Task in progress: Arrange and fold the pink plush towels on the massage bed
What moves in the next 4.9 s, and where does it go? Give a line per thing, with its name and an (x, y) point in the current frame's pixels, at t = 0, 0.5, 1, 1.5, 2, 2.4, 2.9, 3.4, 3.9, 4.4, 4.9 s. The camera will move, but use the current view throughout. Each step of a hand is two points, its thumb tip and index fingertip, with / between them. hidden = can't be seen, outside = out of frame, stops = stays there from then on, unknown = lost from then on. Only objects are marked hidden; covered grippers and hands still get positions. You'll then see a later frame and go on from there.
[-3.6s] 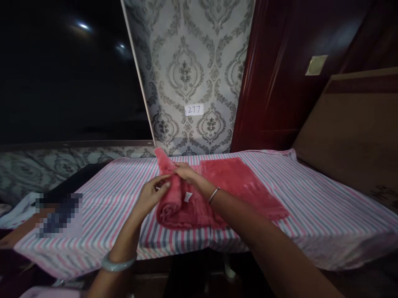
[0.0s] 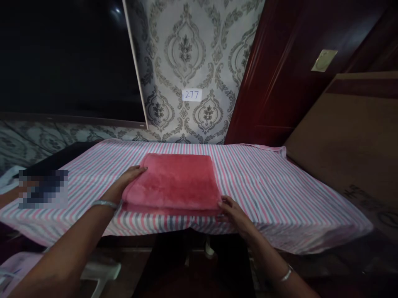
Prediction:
pink plush towel: (175, 184) (173, 183) (176, 184) (179, 189) (180, 192) (181, 192) (182, 191) (183, 190) (178, 187) stops
right hand: (218, 200)/(218, 196) (212, 176)/(210, 176) (217, 173)/(215, 170) (215, 165)/(211, 161) (209, 162)/(207, 159) (208, 162)/(205, 161) (205, 163)/(203, 160) (203, 164)/(200, 162) (217, 160)/(214, 159) (202, 159)/(202, 153) (191, 179)/(195, 167)

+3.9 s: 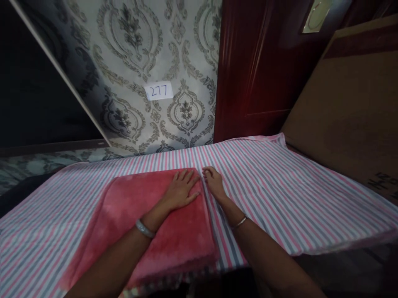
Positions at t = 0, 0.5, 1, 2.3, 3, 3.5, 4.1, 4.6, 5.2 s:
left hand: (199, 193)/(199, 177) (157, 185)/(154, 174) (136, 193)/(133, 184) (123, 264)/(122, 231) (95, 268)/(105, 237) (141, 189)/(137, 179) (142, 192)/(136, 183) (120, 216)/(114, 202) (110, 221)/(111, 205)
right hand: (205, 171)/(202, 170) (183, 178)/(184, 167) (175, 205)/(179, 186) (174, 253)/(170, 224) (192, 244)/(187, 219) (168, 182)/(175, 171) (171, 186)/(178, 176) (172, 186)/(178, 176) (186, 185)/(190, 173)

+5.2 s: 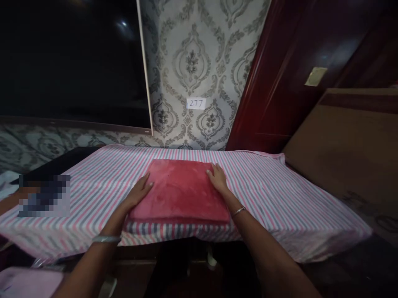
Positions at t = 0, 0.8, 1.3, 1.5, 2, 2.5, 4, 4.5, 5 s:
pink plush towel: (182, 190) (182, 190) (183, 191) (186, 179) (199, 191) (194, 198) stops
left hand: (152, 184)/(149, 175) (140, 219)/(149, 199) (138, 213)/(145, 198) (136, 185)/(140, 171) (155, 142)/(154, 143) (170, 158)/(167, 158) (149, 226)/(145, 221) (150, 226)/(149, 223) (150, 227)/(150, 228)
right hand: (207, 171)/(210, 165) (222, 202)/(226, 190) (223, 215)/(217, 199) (227, 187)/(224, 177) (232, 143)/(229, 149) (216, 157)/(215, 157) (206, 171)/(207, 171) stops

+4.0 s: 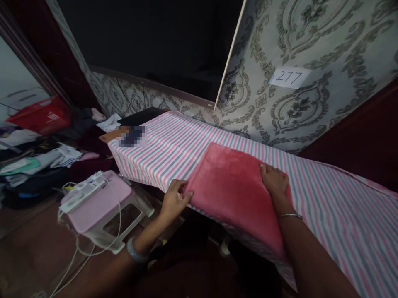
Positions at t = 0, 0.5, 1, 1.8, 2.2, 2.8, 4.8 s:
pink plush towel: (238, 190) (238, 190) (238, 189) (230, 185) (230, 185) (230, 185) (238, 185)
left hand: (192, 191)/(189, 184) (192, 191)/(192, 188) (193, 193)/(192, 193) (198, 182)/(191, 184) (195, 181)/(190, 178) (214, 186)/(216, 171) (228, 133)/(221, 133)

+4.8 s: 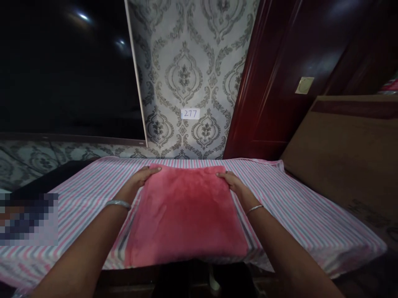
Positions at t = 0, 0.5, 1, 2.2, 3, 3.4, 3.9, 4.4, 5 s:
pink plush towel: (187, 214) (190, 146) (190, 201) stops
left hand: (163, 169)/(159, 170) (148, 142)/(147, 132) (141, 232)/(150, 221) (179, 207)/(170, 190) (175, 176)/(170, 174) (175, 175)/(170, 171) (186, 208)/(183, 192) (185, 206)/(183, 191) (165, 232)/(164, 207)

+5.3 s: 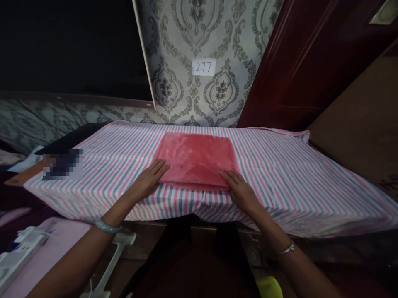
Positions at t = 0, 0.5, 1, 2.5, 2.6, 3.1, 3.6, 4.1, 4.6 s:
left hand: (156, 179)/(169, 166) (163, 179)/(171, 165) (206, 165)/(213, 157) (226, 155)/(229, 146) (226, 151)/(228, 143) (228, 143)/(227, 140) (201, 148)/(205, 145) (183, 145)/(185, 139) (181, 141)/(180, 136)
right hand: (235, 188)/(220, 171) (229, 192)/(220, 178) (188, 198)/(183, 180) (208, 188)/(207, 170) (208, 189)/(208, 170) (208, 189)/(208, 170) (193, 177)/(188, 169) (166, 180)/(159, 169) (165, 177)/(159, 167)

